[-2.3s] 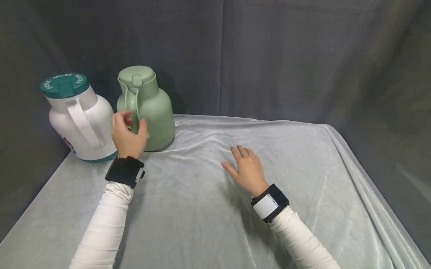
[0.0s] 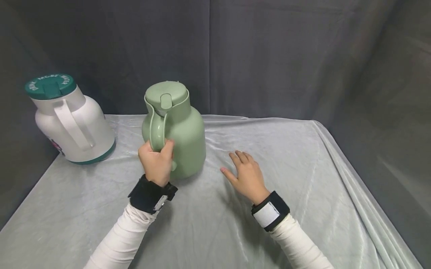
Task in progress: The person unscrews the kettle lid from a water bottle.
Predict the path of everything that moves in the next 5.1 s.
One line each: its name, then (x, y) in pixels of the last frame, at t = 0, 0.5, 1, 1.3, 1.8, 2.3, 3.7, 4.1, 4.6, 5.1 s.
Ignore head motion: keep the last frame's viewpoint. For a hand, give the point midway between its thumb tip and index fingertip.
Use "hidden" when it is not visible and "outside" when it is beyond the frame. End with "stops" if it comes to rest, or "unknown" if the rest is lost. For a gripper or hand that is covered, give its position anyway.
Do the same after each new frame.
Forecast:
green thermos jug: hidden (195, 151) (205, 156) stops
green and white screw lid with lever: hidden (192, 110) (205, 117) (204, 117) (204, 118) (204, 118) stops

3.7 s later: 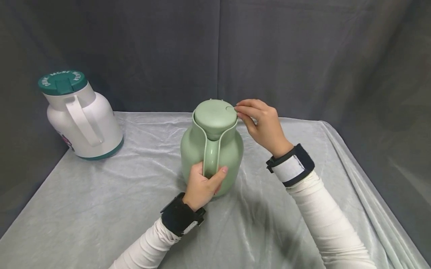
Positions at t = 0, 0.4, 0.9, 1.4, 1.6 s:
right hand: (236, 113) (235, 110) (233, 107) (228, 104) (226, 103)

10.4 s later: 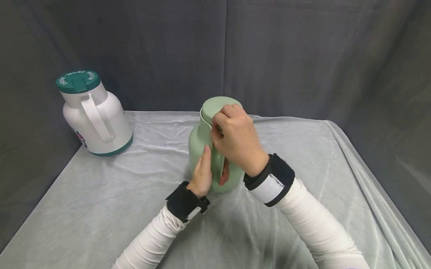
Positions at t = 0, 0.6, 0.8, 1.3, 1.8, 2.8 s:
right hand: (218, 126) (229, 126) (232, 126) (240, 124) (239, 118) (214, 114)

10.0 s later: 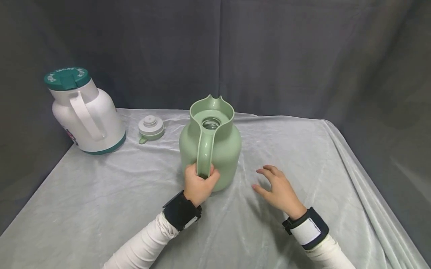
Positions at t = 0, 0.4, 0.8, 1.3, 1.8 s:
green thermos jug: (210, 148) (209, 148) (202, 131) (188, 117) (184, 111)
left hand: (214, 172) (212, 171) (202, 153) (190, 132) (190, 122)

